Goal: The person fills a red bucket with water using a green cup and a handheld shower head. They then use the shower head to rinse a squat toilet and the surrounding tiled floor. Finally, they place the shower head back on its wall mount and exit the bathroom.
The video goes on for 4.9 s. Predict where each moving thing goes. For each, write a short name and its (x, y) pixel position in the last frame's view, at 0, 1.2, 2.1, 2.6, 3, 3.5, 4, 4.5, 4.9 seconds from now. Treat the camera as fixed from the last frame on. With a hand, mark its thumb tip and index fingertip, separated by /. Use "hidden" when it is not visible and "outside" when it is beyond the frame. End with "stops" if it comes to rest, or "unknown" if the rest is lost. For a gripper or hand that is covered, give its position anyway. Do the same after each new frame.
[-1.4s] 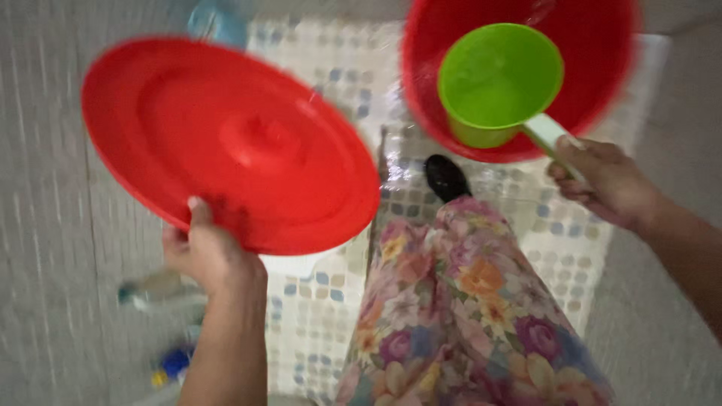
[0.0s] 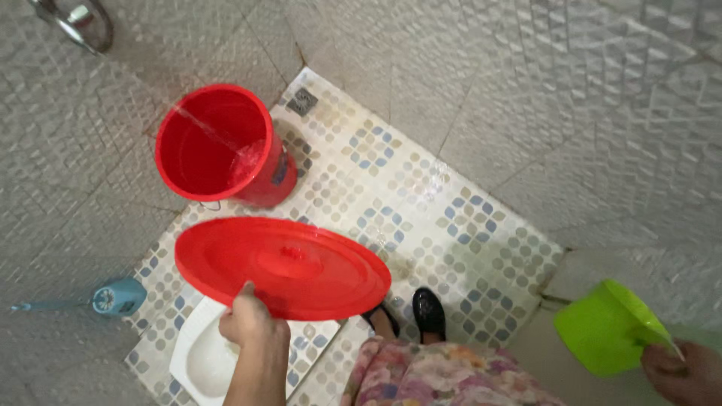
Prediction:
red bucket lid: (283, 267) (248, 288) (210, 270) (196, 247) (196, 283) (178, 285) (198, 275) (188, 257) (177, 262)
green plastic cup with handle: (607, 328) (512, 155) (333, 80) (210, 64) (136, 62) (126, 67) (129, 61) (145, 71) (215, 45)
left hand: (249, 282)/(245, 281) (214, 306)/(212, 306) (180, 290)/(182, 297) (179, 282)/(183, 290) (178, 312)/(183, 321) (164, 317)/(169, 323) (180, 306)/(187, 313) (171, 290)/(178, 296) (152, 293)/(155, 299)
right hand: (640, 340)/(638, 345) (529, 142)/(524, 148) (367, 84)/(370, 104) (227, 44)/(239, 60) (158, 50)/(173, 63) (151, 50)/(167, 68) (151, 40)/(166, 58) (167, 46)/(180, 58) outside/(257, 24)

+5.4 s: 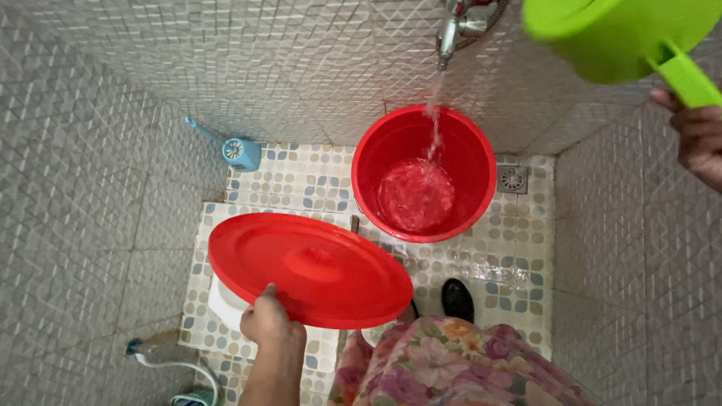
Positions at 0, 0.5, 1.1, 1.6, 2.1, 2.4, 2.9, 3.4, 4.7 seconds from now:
red bucket lid: (310, 271) (300, 284) (289, 287) (333, 235) (308, 210) (285, 189) (312, 216) hidden (286, 366)
green plastic cup with handle: (620, 32) (502, 134) (442, 170) (438, 152) (436, 178) (419, 178) (429, 205) (417, 170) (444, 254)
left hand: (270, 285)/(266, 282) (269, 294)/(266, 292) (262, 313)/(259, 319) (313, 274)/(311, 281) (306, 242)/(304, 249) (281, 217)/(276, 224) (292, 219)/(289, 216) unknown
right hand: (693, 100)/(652, 99) (523, 153)/(536, 167) (462, 169)/(462, 176) (455, 152)/(456, 161) (450, 170)/(449, 176) (428, 164)/(423, 168) (434, 187)/(432, 188) (421, 194)/(423, 193) (475, 258)/(480, 253)

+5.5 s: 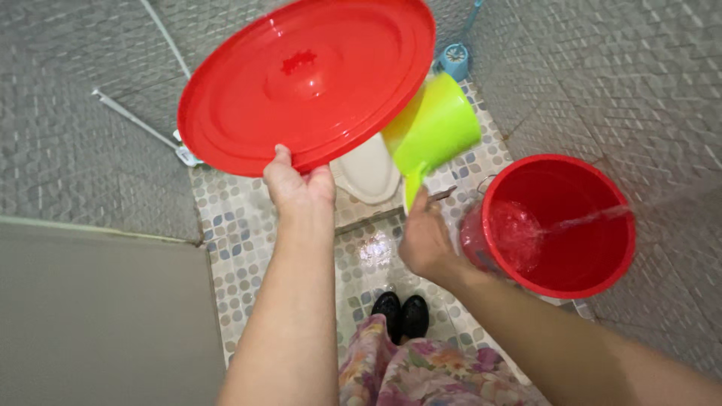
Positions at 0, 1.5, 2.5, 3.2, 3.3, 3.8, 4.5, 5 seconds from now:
red bucket lid: (307, 85) (532, 215) (492, 174) (569, 210) (555, 209) (366, 184) (424, 156) (438, 117)
green plastic cup with handle: (432, 124) (500, 85) (528, 41) (656, 56) (639, 53) (582, 147) (622, 250) (613, 207)
left hand: (277, 144)/(284, 129) (457, 163)/(461, 168) (489, 130)/(463, 142) (574, 163)/(543, 163) (559, 166)/(527, 157) (358, 171)/(348, 148) (403, 168)/(398, 157) (415, 136)/(409, 124)
right hand: (414, 239)/(430, 189) (472, 190)/(484, 174) (604, 185)/(601, 180) (570, 135)/(550, 139) (562, 138)/(548, 143) (527, 200)/(528, 209) (596, 277)/(591, 278) (597, 250)/(587, 251)

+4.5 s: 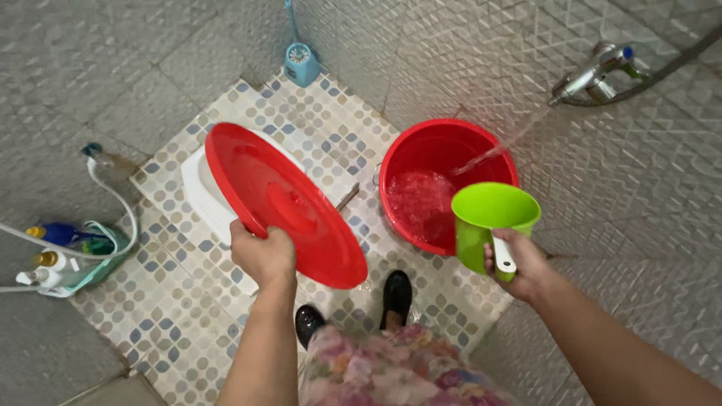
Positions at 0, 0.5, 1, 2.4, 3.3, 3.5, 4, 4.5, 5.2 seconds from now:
red bucket lid: (287, 205) (281, 162) (292, 135) (342, 151) (314, 148) (311, 148) (337, 140) (359, 133) (376, 128)
green plastic cup with handle: (494, 223) (468, 170) (505, 98) outside (471, 159) (482, 148) (459, 161) stops
left hand: (270, 229)/(260, 220) (266, 190)/(254, 181) (264, 160)/(255, 147) (310, 177)/(310, 159) (287, 174)/(283, 155) (283, 176)/(278, 157) (305, 165)/(303, 146) (327, 158)/(330, 136) (338, 160)/(340, 141)
right hand: (496, 233)/(492, 235) (487, 208)/(480, 211) (537, 159)/(519, 160) (584, 143)/(648, 116) (470, 237)/(484, 231) (475, 207)/(490, 194) (599, 108)/(643, 72) (542, 115)/(560, 82) (565, 92)/(568, 91)

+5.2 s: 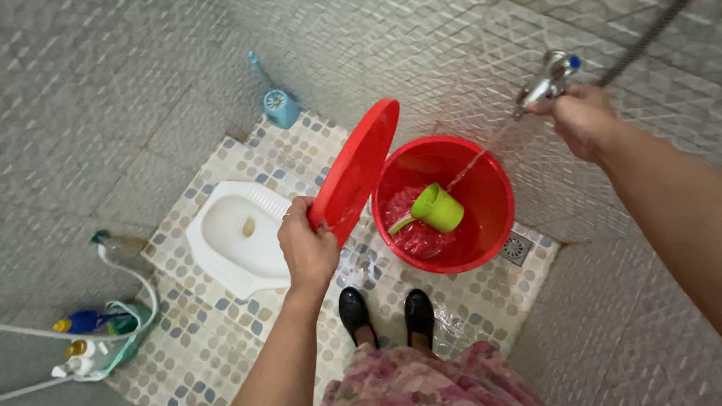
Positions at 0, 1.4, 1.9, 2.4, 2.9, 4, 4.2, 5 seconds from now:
red bucket lid: (354, 175) (339, 235) stops
left hand: (321, 219)/(319, 201) (409, 280)/(404, 264) (387, 297)/(375, 274) (241, 402)/(225, 390) outside outside outside outside
right hand: (528, 103)/(532, 98) (500, 252)/(505, 261) (471, 232)/(473, 240) (302, 277)/(307, 283) outside outside outside outside

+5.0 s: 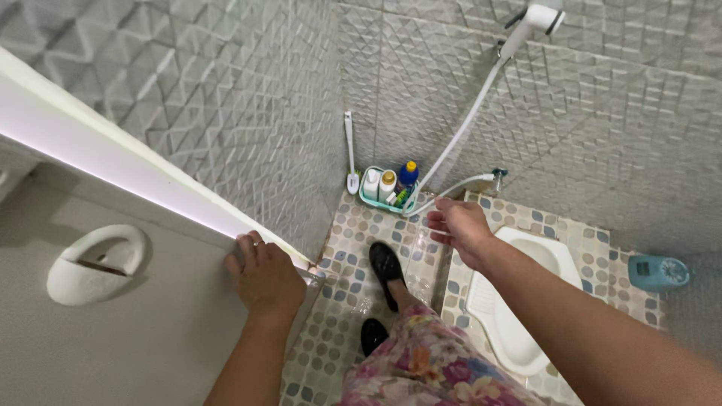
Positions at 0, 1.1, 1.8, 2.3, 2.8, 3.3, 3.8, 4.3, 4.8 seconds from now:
pale gray bathroom door: (118, 299) (307, 295) hidden hidden hidden outside stops
white handheld shower head: (534, 25) (534, 25) (535, 24) (550, 9) (600, 52) (569, 252) outside (593, 399) (608, 227)
left hand: (284, 270)/(264, 248) (297, 278)/(292, 279) unknown
right hand: (438, 202)/(432, 207) (462, 142)/(455, 146) (506, 70)/(516, 78) (513, 44)/(518, 48) (574, 111)/(544, 125) (544, 288)/(516, 286) outside outside/(520, 392) (565, 269)/(530, 264)

